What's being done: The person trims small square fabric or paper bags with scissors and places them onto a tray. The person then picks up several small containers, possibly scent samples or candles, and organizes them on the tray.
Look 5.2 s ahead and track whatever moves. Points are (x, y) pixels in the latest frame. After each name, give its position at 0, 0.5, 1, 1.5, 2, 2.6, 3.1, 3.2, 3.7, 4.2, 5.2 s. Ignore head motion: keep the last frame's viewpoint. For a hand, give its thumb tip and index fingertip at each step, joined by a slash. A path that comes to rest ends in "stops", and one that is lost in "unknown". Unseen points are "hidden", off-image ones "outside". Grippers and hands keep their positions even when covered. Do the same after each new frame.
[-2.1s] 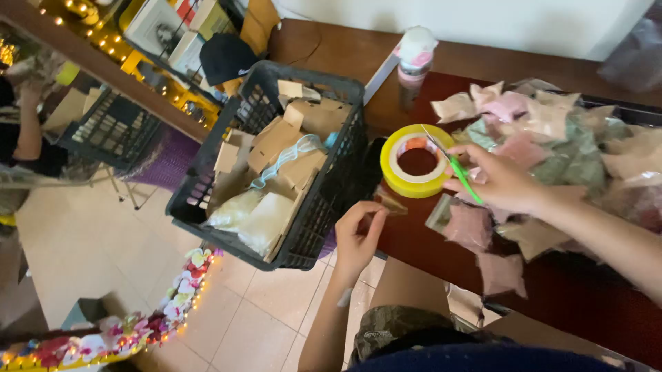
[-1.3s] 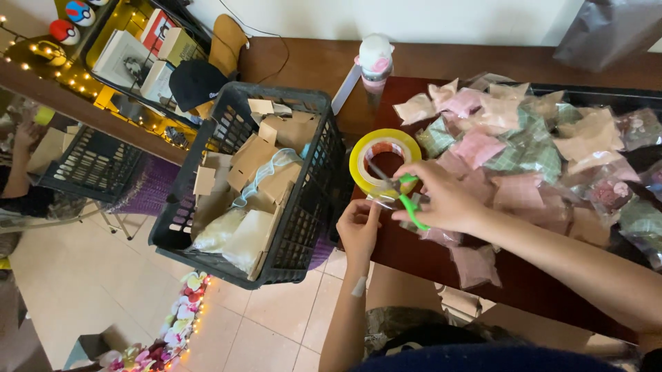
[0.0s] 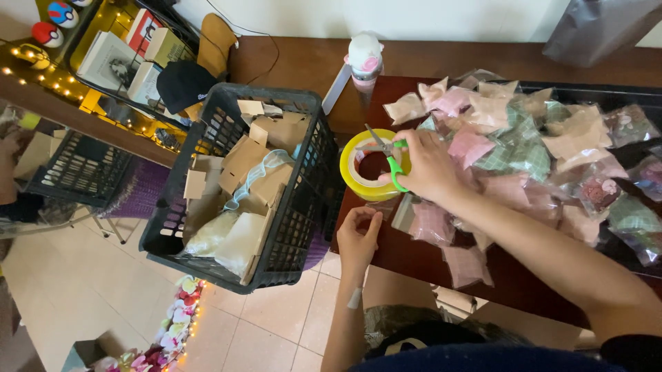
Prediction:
green-handled scissors: (390, 156) (461, 237) (528, 193) (506, 206) (504, 207) (504, 207) (518, 211) (520, 209) (519, 217) (507, 217) (509, 212)
strip of clear tape: (383, 208) (389, 202) (476, 131) (476, 141) (484, 150) (483, 148) (481, 149) (480, 149) (452, 145) (480, 148) (477, 146)
left hand: (380, 214)/(375, 213) (385, 206)/(381, 204) (466, 125)/(469, 127) (461, 147)/(454, 147) (469, 156)/(460, 153) (464, 154)/(457, 153) (469, 154)/(463, 153) (466, 155)/(461, 152) (443, 134)/(452, 142) (473, 160)/(468, 156) (460, 157)/(453, 159)
right hand: (383, 178)/(399, 138) (458, 250)/(447, 249) (546, 200)/(489, 190) (499, 222)/(481, 205) (487, 226)/(489, 212) (486, 225)/(496, 210) (523, 223)/(489, 213) (518, 225)/(493, 211) (503, 222)/(484, 190) (490, 234)/(494, 214) (487, 219)/(517, 195)

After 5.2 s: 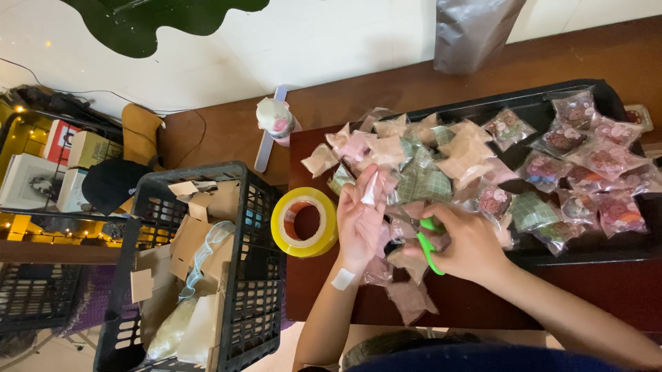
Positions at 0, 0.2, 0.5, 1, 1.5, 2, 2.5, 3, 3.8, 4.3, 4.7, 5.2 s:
green-handled scissors: (423, 237) (428, 238) (424, 236) (423, 234) (422, 238) (419, 245) (418, 243) (417, 246) (420, 249) (422, 252) stops
strip of clear tape: (372, 188) (380, 190) (384, 193) (385, 189) (347, 188) (383, 190) (385, 191) (369, 198) (389, 198) stops
left hand: (361, 203)/(357, 205) (370, 207)/(364, 206) (371, 208)/(365, 207) (372, 208)/(365, 208) (344, 203)/(338, 203) (373, 212)/(365, 212) (375, 213)/(367, 214) (368, 209)/(361, 213) (381, 219)/(376, 219) stops
right hand: (407, 250)/(426, 219) (413, 256)/(423, 235) (411, 259)/(422, 236) (412, 258)/(426, 239) (409, 267)/(421, 236) (409, 273)/(418, 237) (407, 269)/(421, 241) (407, 275)/(410, 235) (409, 276)/(413, 243) (409, 280)/(411, 246) (409, 282)/(412, 250) (407, 286)/(409, 251)

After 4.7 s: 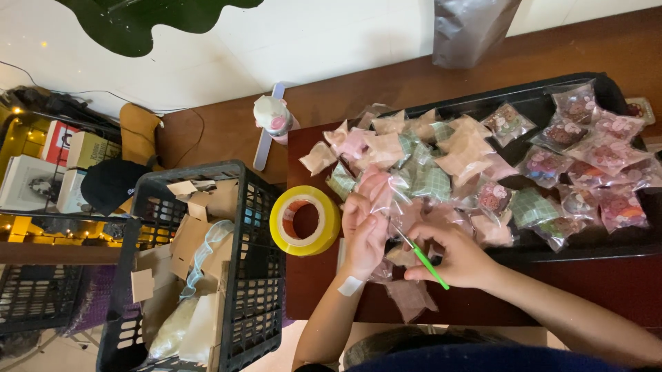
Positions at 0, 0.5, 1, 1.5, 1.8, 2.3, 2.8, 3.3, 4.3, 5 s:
green-handled scissors: (418, 252) (417, 252) (415, 256) (415, 251) (415, 249) (415, 252) (415, 246) (416, 253) (418, 249) (431, 255)
strip of clear tape: (390, 196) (392, 197) (385, 201) (398, 201) (397, 201) (390, 201) (357, 197) (379, 209) (377, 207) (329, 210)
left hand: (375, 215)/(369, 215) (374, 216)/(372, 212) (368, 215)/(372, 203) (384, 218)/(380, 215) (382, 218)/(379, 216) (378, 217)/(375, 210) (360, 215)/(357, 212) (368, 218)/(376, 220) (376, 215)/(379, 218) (318, 213)/(321, 211)
right hand: (408, 279)/(411, 248) (407, 284)/(408, 248) (407, 286)/(405, 251) (408, 286)/(411, 255) (407, 280)/(415, 254) (408, 288)/(406, 241) (408, 279)/(407, 233) (406, 282)/(410, 240) (408, 280)/(418, 251) (411, 276)/(403, 240)

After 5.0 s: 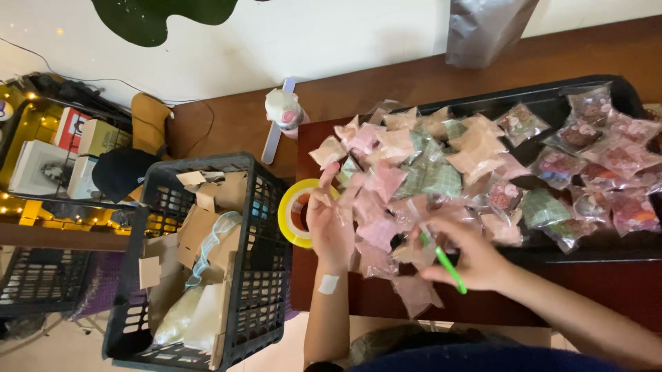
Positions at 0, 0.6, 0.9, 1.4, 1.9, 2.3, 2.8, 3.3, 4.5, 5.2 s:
green-handled scissors: (440, 254) (345, 203) (329, 196) (332, 194) (332, 196) (332, 194) (336, 192) (349, 205) (381, 221) (381, 221)
strip of clear tape: (339, 205) (309, 207) (308, 207) (301, 208) (303, 207) hidden hidden hidden hidden hidden
left hand: (328, 207)/(331, 206) (322, 217)/(303, 212) (326, 216)/(306, 205) (326, 219)/(292, 203) (327, 223)/(288, 199) (287, 216)/(285, 209) (314, 228)/(309, 218) (307, 214)/(304, 199) (315, 228)/(296, 202) (315, 225)/(301, 209)
right hand: (419, 275)/(412, 238) (344, 217)/(349, 193) (325, 215)/(337, 175) (329, 211)/(339, 171) (337, 208)/(340, 173) (326, 212)/(340, 171) (332, 203)/(341, 173) (364, 218)/(351, 185) (363, 215)/(361, 200) (326, 219)/(329, 213)

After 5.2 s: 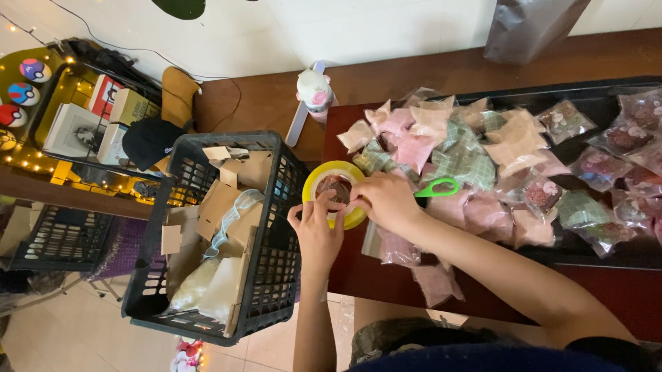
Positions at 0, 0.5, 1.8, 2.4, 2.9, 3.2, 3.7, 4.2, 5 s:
left hand: (343, 210)/(332, 192) (345, 216)/(335, 205) (346, 218)/(329, 204) (347, 227)/(332, 209) (355, 227)/(336, 217) (366, 223)/(352, 203) (322, 236)/(303, 215) (413, 209)/(397, 187) (460, 199)/(445, 181)
right hand: (353, 205)/(357, 200) (358, 208)/(359, 203) (387, 167)/(385, 160) (411, 178)/(410, 169) (417, 176)/(418, 168) (425, 172)/(425, 164) (367, 203)/(360, 189) (424, 211)/(410, 206) (552, 162)/(550, 150)

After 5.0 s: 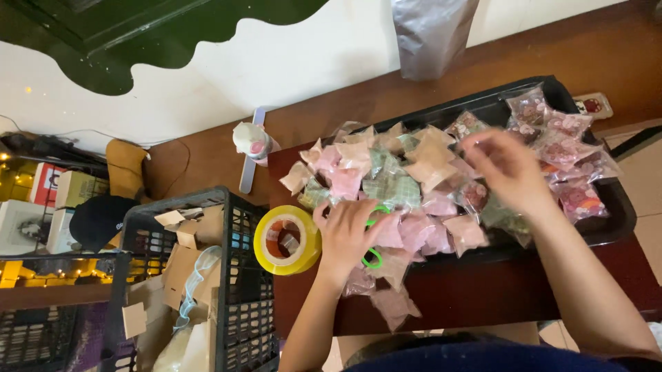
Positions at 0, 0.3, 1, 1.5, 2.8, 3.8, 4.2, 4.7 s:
beige fabric packet: (431, 166) (428, 168) (395, 204) (389, 202) (393, 206) (398, 214) (372, 194) (357, 185)
dark red patterned packet: (473, 195) (473, 195) (473, 195) (473, 195) (473, 195) (473, 195) (467, 192) (459, 189)
left hand: (392, 214)/(373, 202) (381, 215)/(366, 204) (392, 225)/(357, 194) (387, 224)/(351, 193) (389, 228)/(355, 201) (399, 234)/(360, 212) (371, 213)/(337, 188) (369, 203)/(331, 176)
right hand: (459, 164)/(454, 154) (446, 177)/(461, 130) (424, 212)/(430, 165) (440, 195)/(436, 187) (416, 220)/(434, 158) (410, 226)/(417, 202) (463, 180)/(481, 153) (474, 201)/(466, 178)

